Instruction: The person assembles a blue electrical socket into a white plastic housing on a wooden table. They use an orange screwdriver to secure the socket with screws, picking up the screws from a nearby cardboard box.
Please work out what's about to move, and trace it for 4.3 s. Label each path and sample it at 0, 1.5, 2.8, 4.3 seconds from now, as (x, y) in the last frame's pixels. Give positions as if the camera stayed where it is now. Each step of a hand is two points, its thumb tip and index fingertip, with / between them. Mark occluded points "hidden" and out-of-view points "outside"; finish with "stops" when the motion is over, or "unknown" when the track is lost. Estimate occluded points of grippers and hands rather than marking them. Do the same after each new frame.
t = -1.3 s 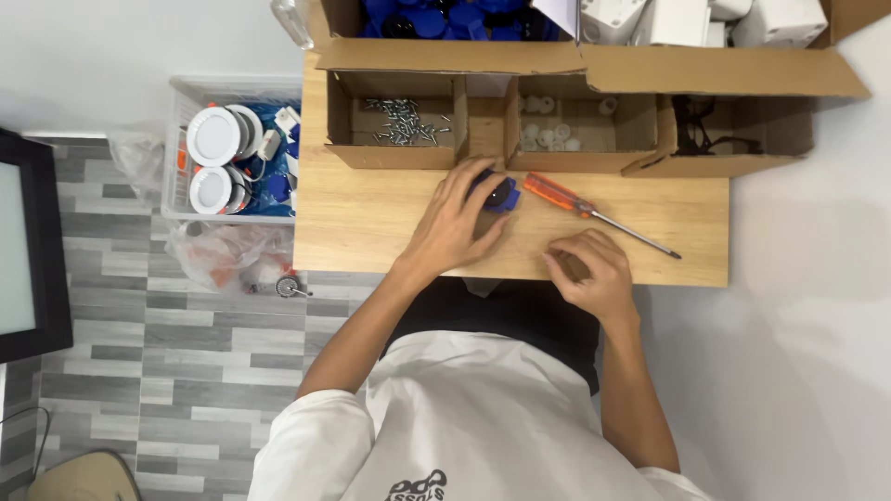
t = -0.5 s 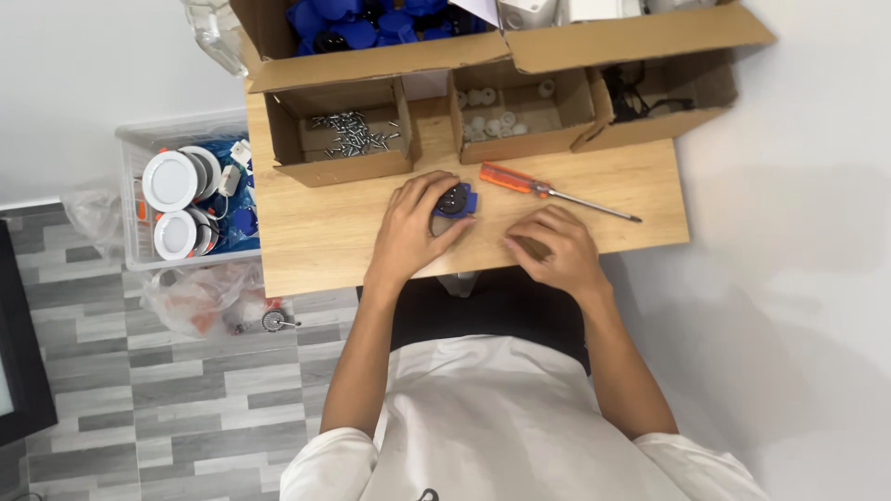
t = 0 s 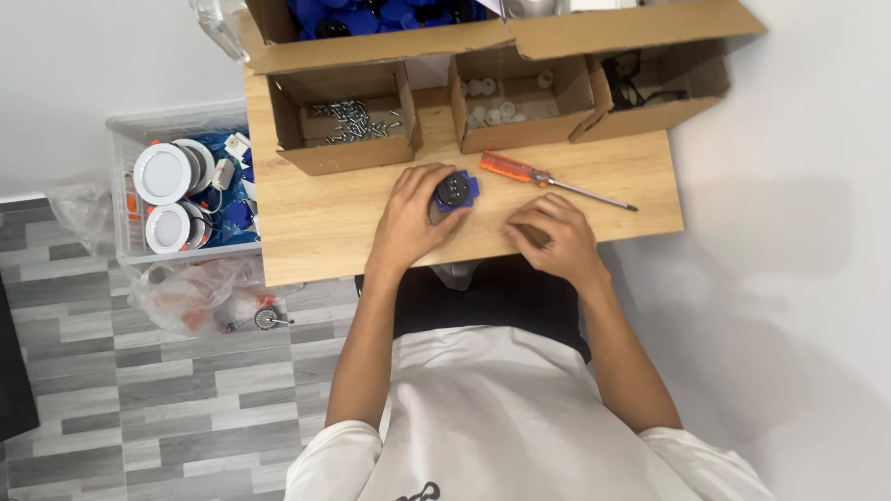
left hand: (469, 219)/(458, 175) (462, 206)/(446, 170) (478, 215)/(462, 180) (512, 241)/(502, 199)

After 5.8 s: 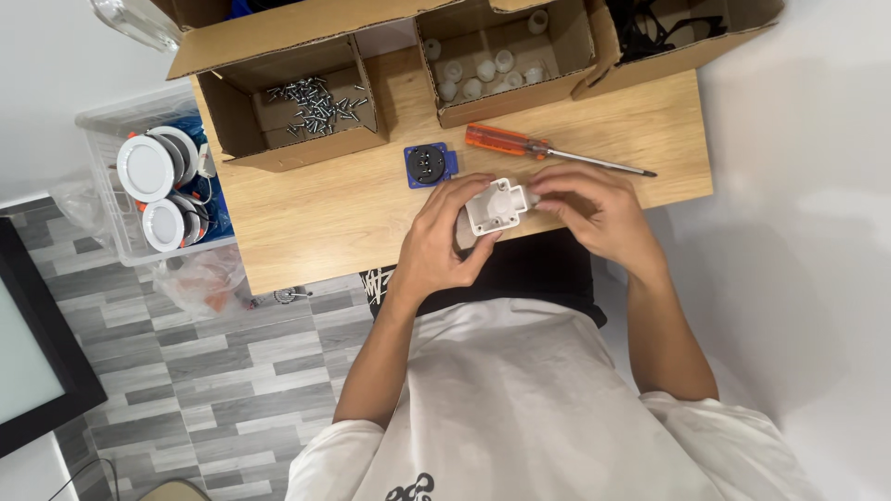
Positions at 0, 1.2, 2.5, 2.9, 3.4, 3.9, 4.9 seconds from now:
blue socket with black core: (429, 164) (429, 164) (429, 164) (429, 164) (424, 160) (432, 220) (443, 231)
white plastic housing: (496, 207) (504, 220) (497, 216) (512, 198) (501, 174) stops
black rubber gasket: hidden hidden hidden hidden (598, 140) (477, 184) (465, 264)
left hand: (505, 236)/(497, 189) (503, 252)/(494, 238) (500, 257)/(481, 221) (514, 244)/(489, 204) (431, 204)/(437, 175) (457, 237)/(436, 209) (449, 276)/(459, 281)
right hand: (540, 210)/(533, 194) (539, 201)/(528, 206) (654, 1)/(684, 1) outside (631, 164)/(627, 156) (492, 204)/(494, 192) (486, 275)/(485, 272)

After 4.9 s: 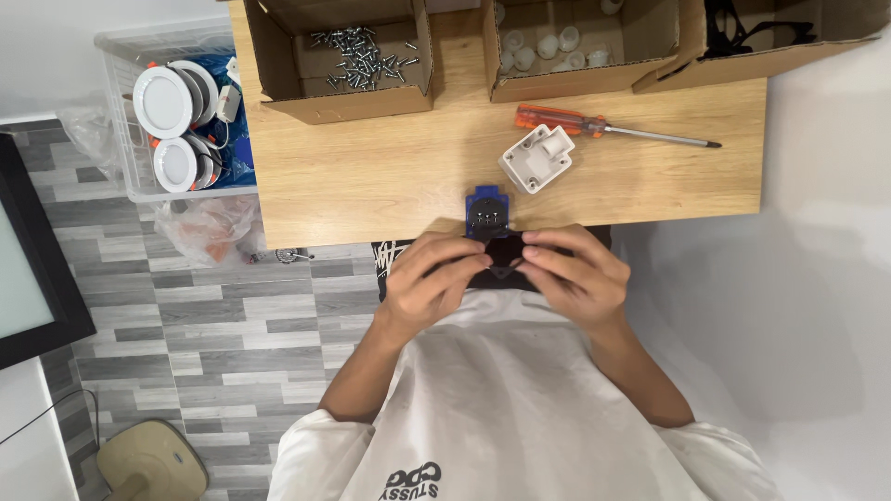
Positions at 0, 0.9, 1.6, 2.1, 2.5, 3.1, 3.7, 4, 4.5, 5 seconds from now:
blue socket with black core: (487, 213) (488, 210) (488, 209) (488, 208) (490, 208) (490, 212) (487, 216) (497, 231) (510, 239) (511, 251)
black rubber gasket: (504, 250) (489, 207) (488, 206) (488, 205) (489, 207) (490, 211) (488, 211) (496, 228) (510, 243) (510, 253)
left hand: (486, 261)/(496, 267) (480, 230)/(488, 228) (480, 233)/(487, 232) (484, 235)/(486, 230) (483, 237)/(487, 233) (477, 239)/(483, 244) (496, 248)/(477, 247) (502, 257)/(486, 248) (516, 271)/(505, 241) (505, 260)/(503, 249)
right hand: (521, 265)/(523, 262) (514, 229)/(503, 228) (513, 227)/(504, 228) (511, 225)/(503, 225) (511, 224)/(504, 223) (514, 233)/(505, 235) (516, 238)/(512, 224) (525, 232)/(515, 217) (530, 241)/(529, 237) (529, 249)/(528, 249)

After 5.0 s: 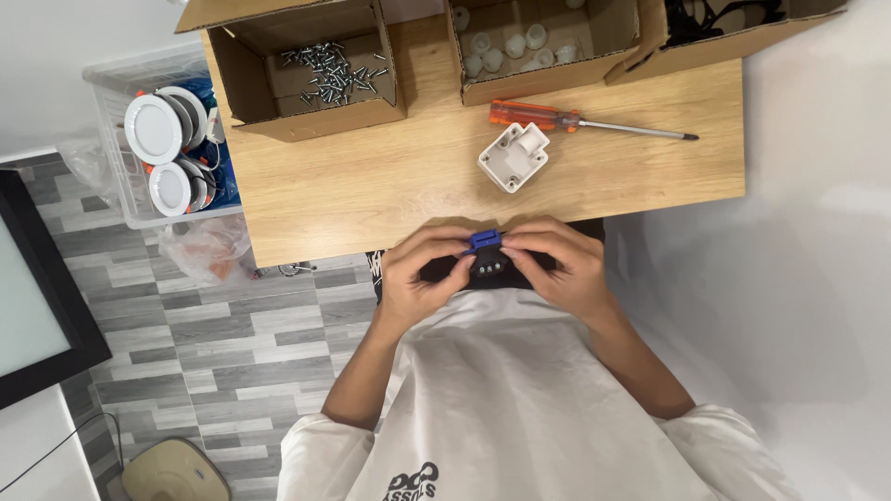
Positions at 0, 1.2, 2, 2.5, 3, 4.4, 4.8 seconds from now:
blue socket with black core: (486, 253) (501, 170) (508, 172) (506, 174) (509, 177) (508, 185) (498, 195)
white plastic housing: (514, 157) (509, 175) (508, 180) (507, 180) (508, 184) (504, 187) (496, 197)
left hand: (483, 263)/(480, 252) (514, 205)/(508, 165) (519, 211)/(527, 163) (524, 210)/(522, 175) (517, 214)/(518, 181) (519, 221)/(517, 179) (511, 237)/(506, 189)
right hand: (506, 249)/(505, 250) (507, 202)/(530, 139) (510, 206)/(527, 142) (512, 204)/(528, 140) (513, 213)/(523, 142) (489, 55)/(484, 40) (546, 153)/(543, 119)

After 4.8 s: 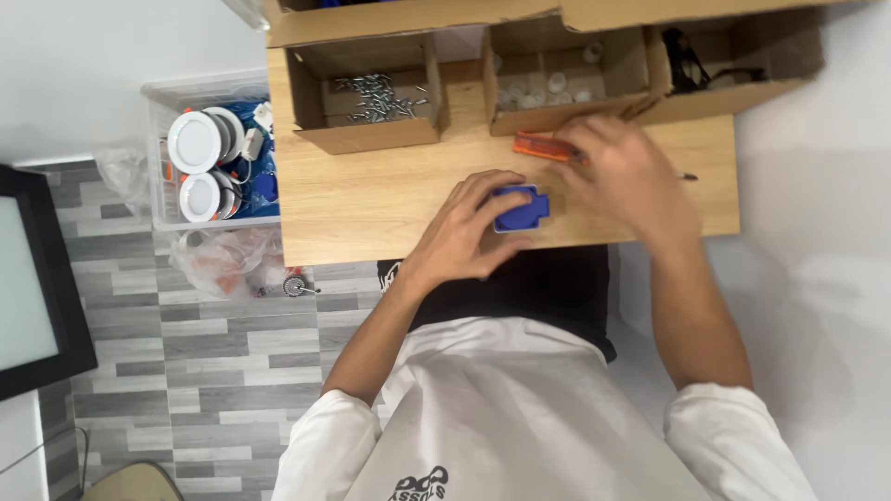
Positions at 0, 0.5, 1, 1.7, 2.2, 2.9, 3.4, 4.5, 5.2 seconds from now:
orange screwdriver: (578, 154) (593, 156) (495, 50) (433, 59) (507, 68) (682, 147) (664, 179) (589, 170) (573, 159)
small metal screw: hidden hidden hidden (394, 73) (389, 85) (472, 150) (484, 180) (544, 220) (538, 215)
left hand: (530, 248)/(530, 202) (422, 191)/(414, 181) (431, 191)/(422, 184) (431, 191)/(426, 188) (413, 179)/(397, 162) (488, 154)/(489, 134) (491, 179)/(498, 164) (550, 252)/(538, 197) (548, 252)/(538, 199)
right hand: (563, 179)/(562, 150) (590, 175)/(587, 130) (515, 54)/(561, 1) (437, 73)/(440, 50) (537, 68)/(595, 33) (761, 163)/(881, 133) (717, 198)/(796, 185) (623, 167)/(609, 72) (559, 160)/(574, 69)

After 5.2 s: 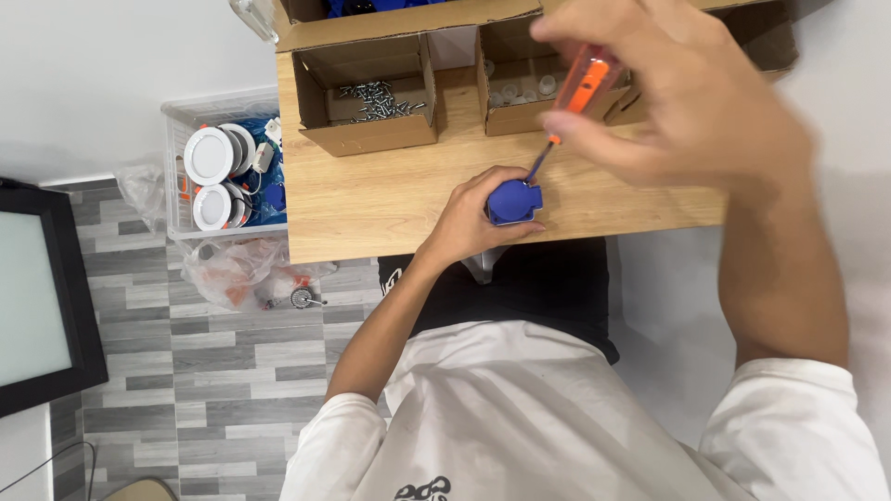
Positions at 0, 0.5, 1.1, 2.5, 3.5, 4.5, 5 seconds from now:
right hand: (547, 131)/(555, 41) (545, 102)/(599, 81) (584, 147)/(551, 55) (511, 113)/(570, 69) (505, 130)/(544, 75) (532, 136)/(545, 70) (517, 150)/(553, 81)

